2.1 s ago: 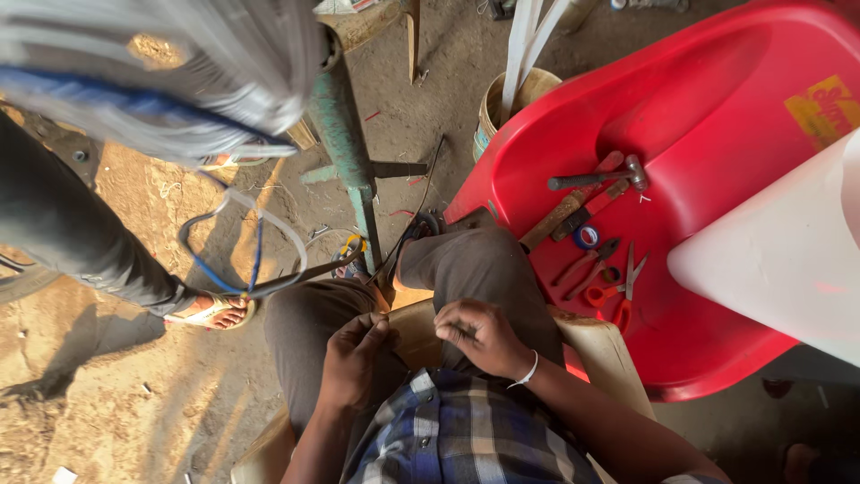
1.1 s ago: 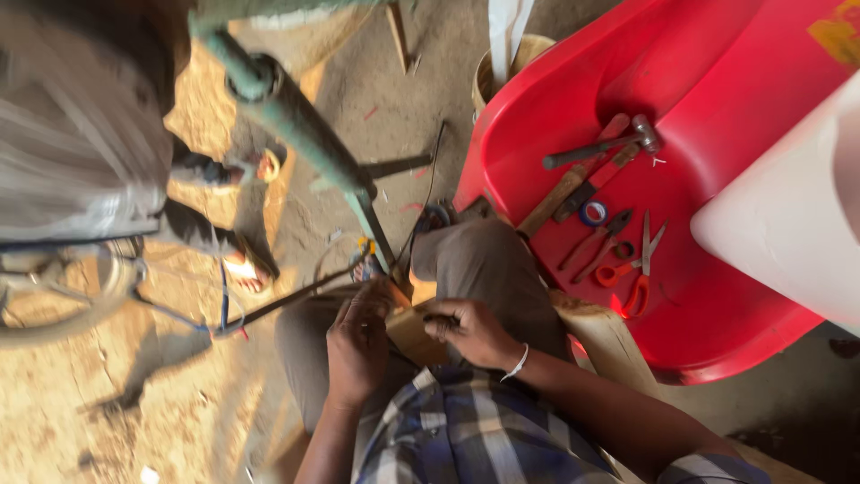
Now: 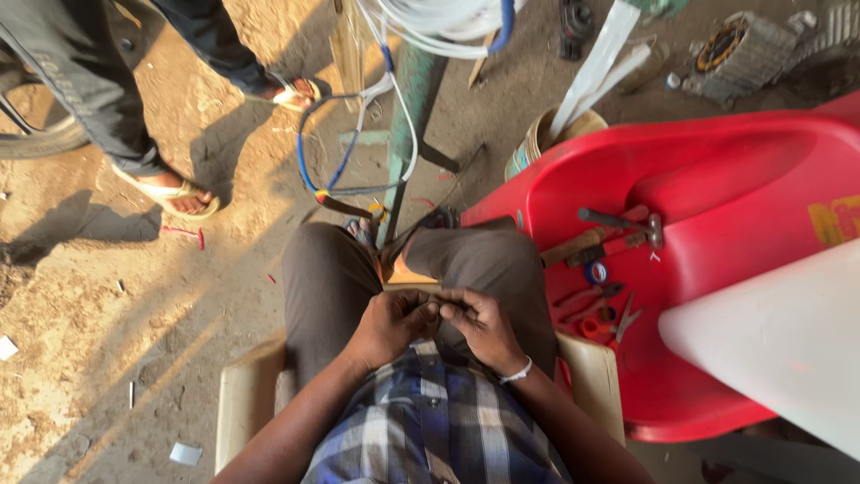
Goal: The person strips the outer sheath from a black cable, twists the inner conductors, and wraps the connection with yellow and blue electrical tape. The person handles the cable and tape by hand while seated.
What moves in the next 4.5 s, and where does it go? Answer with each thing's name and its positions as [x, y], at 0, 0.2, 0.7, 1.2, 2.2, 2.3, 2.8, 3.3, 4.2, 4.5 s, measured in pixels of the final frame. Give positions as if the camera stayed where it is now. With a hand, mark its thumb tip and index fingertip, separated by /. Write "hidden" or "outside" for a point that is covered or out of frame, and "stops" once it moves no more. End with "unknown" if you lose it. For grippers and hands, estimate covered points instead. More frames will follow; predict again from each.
bundle of black and white wires with taped joints: [324, 196] [324, 196] [399, 195] [435, 248] [448, 240] [447, 232] [458, 248] [463, 251] [458, 255] [465, 258]
black and yellow tape strip: [434, 307] [437, 302] [462, 273] [501, 228] [564, 242] [563, 241] [495, 256] [463, 242] [462, 256] [465, 270]
left hand: [433, 308]/[429, 321] [431, 306]/[430, 296] [431, 183]/[358, 87] [401, 240]/[348, 192] [412, 262]/[440, 221] [419, 252]/[433, 212] [435, 266]/[459, 235] [442, 270]/[458, 224] [441, 268]/[457, 243] [437, 270]/[456, 245]
right hand: [445, 311]/[436, 298] [445, 308]/[443, 308] [406, 171]/[382, 161] [527, 225]/[509, 222] [598, 214]/[575, 220] [595, 210]/[572, 216] [504, 247]/[496, 246] [477, 239]/[469, 236] [463, 256]/[454, 247] [465, 281]/[455, 277]

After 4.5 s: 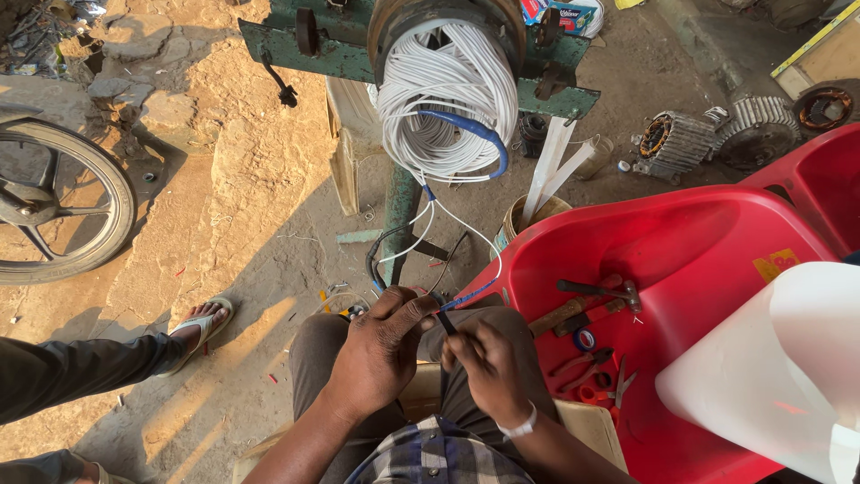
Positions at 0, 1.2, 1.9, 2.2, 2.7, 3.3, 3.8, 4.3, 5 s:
bundle of black and white wires with taped joints: [438, 309] [445, 310] [438, 327] [432, 317] [420, 308] [412, 329] [415, 323] [416, 321] [409, 327]
black and yellow tape strip: [447, 327] [458, 312] [437, 338] [451, 342] [415, 292] [430, 330] [423, 324] [427, 325] [427, 354]
left hand: [422, 328]/[435, 304] [429, 339]/[437, 315] [423, 347]/[438, 319] [415, 338]/[430, 311] [409, 336]/[411, 303] [409, 342]/[396, 332] [398, 350]/[411, 308] [395, 347]/[403, 319] [392, 350]/[396, 320]
right hand: [448, 336]/[440, 335] [479, 303]/[465, 303] [443, 339]/[430, 329] [454, 344]/[456, 361] [464, 309]/[444, 286] [448, 318]/[435, 316] [433, 330]/[410, 312] [420, 324]/[419, 331] [462, 300]/[441, 295]

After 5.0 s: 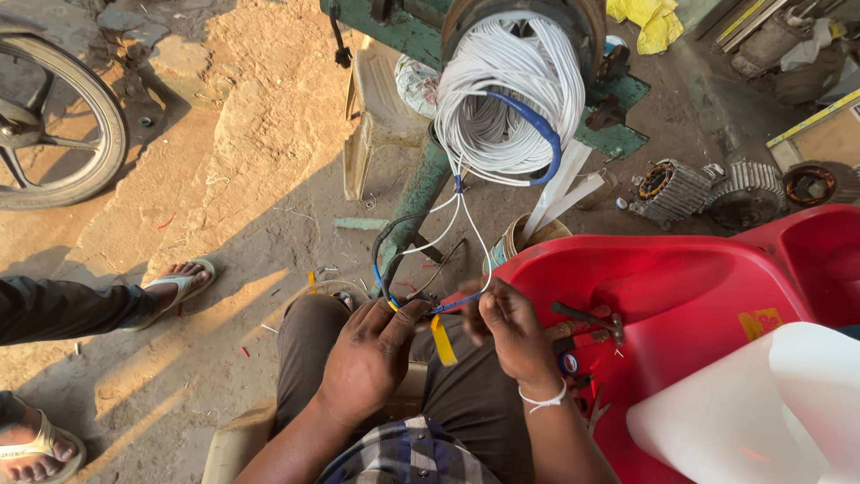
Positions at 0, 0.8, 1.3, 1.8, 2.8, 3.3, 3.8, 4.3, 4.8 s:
bundle of black and white wires with taped joints: [430, 311] [457, 306] [460, 309] [445, 299] [458, 310] stops
black and yellow tape strip: [442, 340] [463, 316] [465, 324] [450, 280] [459, 314] [459, 298] [462, 315] [467, 321] [455, 318]
left hand: [411, 330]/[422, 301] [433, 329]/[453, 298] [432, 331]/[455, 294] [428, 326]/[449, 289] [436, 331]/[458, 297] [429, 326]/[450, 298] [442, 326]/[456, 303] stops
right hand: [486, 293]/[462, 286] [536, 296]/[518, 295] [466, 336]/[462, 343] [476, 283]/[461, 291] [460, 324]/[456, 282] [472, 302]/[470, 300] [487, 394]/[482, 382] [554, 350]/[553, 343] [462, 328]/[452, 322]

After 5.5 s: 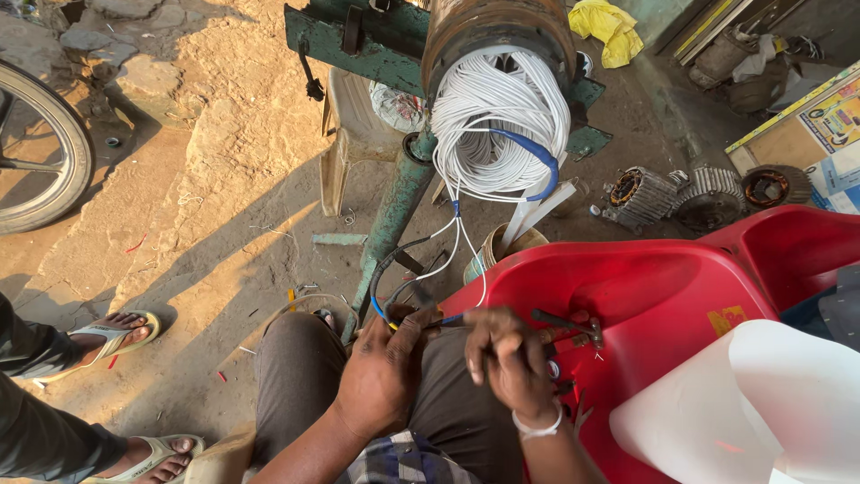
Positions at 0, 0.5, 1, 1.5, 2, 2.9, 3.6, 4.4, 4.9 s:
black and yellow tape strip: [454, 320] [441, 334] [449, 315] [439, 334] [462, 311] [434, 340] [442, 350] [463, 324] [439, 336]
right hand: [494, 336]/[459, 324] [443, 350]/[441, 347] [464, 311]/[448, 312] [451, 337]/[432, 314] [456, 318]/[451, 316] [448, 348]/[433, 310] [483, 327]/[461, 339] [467, 335]/[460, 331] [471, 341]/[447, 324]

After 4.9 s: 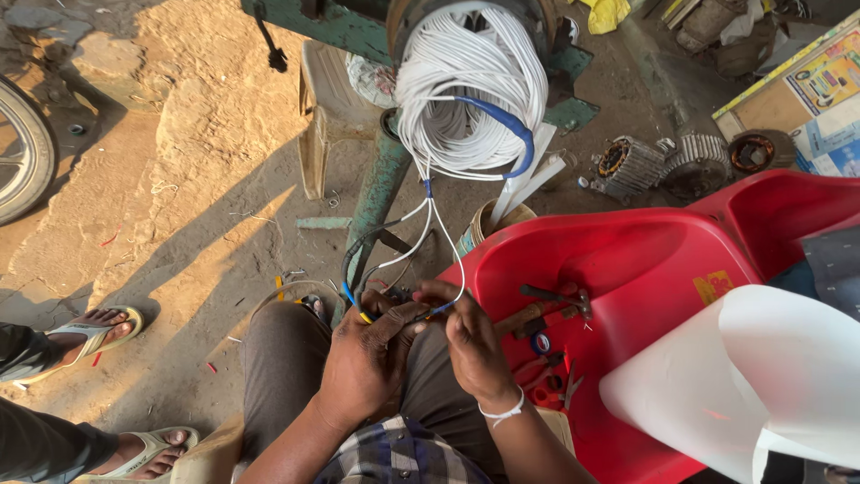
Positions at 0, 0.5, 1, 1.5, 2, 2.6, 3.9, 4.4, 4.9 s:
bundle of black and white wires with taped joints: [417, 317] [405, 310] [403, 310] [405, 306] [402, 308] [398, 308] [393, 303] [390, 308] [390, 316]
black and yellow tape strip: [426, 317] [448, 315] [425, 316] [454, 312] [424, 328] [422, 292] [438, 293] [422, 312] [415, 294]
left hand: [420, 327]/[421, 305] [403, 325]/[412, 309] [415, 325]/[417, 298] [411, 320]/[409, 306] [412, 321]/[416, 296] [406, 320]/[414, 302] [402, 318]/[405, 306] [405, 318]/[407, 296] [406, 327]/[404, 307]
right hand: [458, 321]/[433, 305] [451, 315]/[443, 322] [442, 308]/[446, 315] [451, 315]/[437, 314] [450, 310]/[428, 292] [427, 280]/[428, 294] [439, 306]/[432, 314] [453, 289]/[430, 274] [412, 296]/[405, 288]

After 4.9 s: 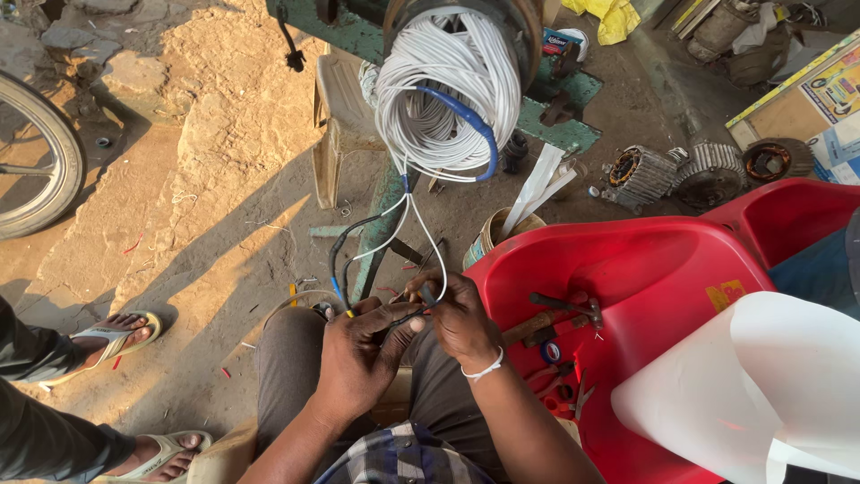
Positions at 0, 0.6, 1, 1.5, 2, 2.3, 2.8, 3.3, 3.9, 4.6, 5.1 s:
bundle of black and white wires with taped joints: [402, 315] [395, 308] [391, 314] [399, 308] [392, 310] [389, 307] [390, 307] [390, 308] [371, 299] [287, 310] [295, 289]
blue electrical tape roll: [551, 352] [551, 352] [551, 352] [551, 352] [551, 352] [551, 352] [551, 352] [551, 352] [551, 352] [538, 355] [549, 331]
left hand: [417, 326]/[415, 307] [411, 316]/[411, 308] [412, 321]/[410, 311] [407, 314]/[405, 302] [406, 313]/[401, 298] [403, 311]/[401, 295] [406, 315]/[405, 300] [408, 312]/[406, 298] [391, 324]/[373, 282] [294, 275]/[279, 252] [314, 323]/[305, 302]
right hand: [423, 297]/[416, 290] [433, 280]/[425, 277] [449, 305]/[428, 265] [451, 300]/[447, 309] [420, 278]/[427, 293] [423, 303]/[420, 287] [436, 306]/[413, 279] [437, 307]/[442, 297] [455, 374]/[459, 366] [530, 364]/[540, 355] [552, 344]/[550, 336]

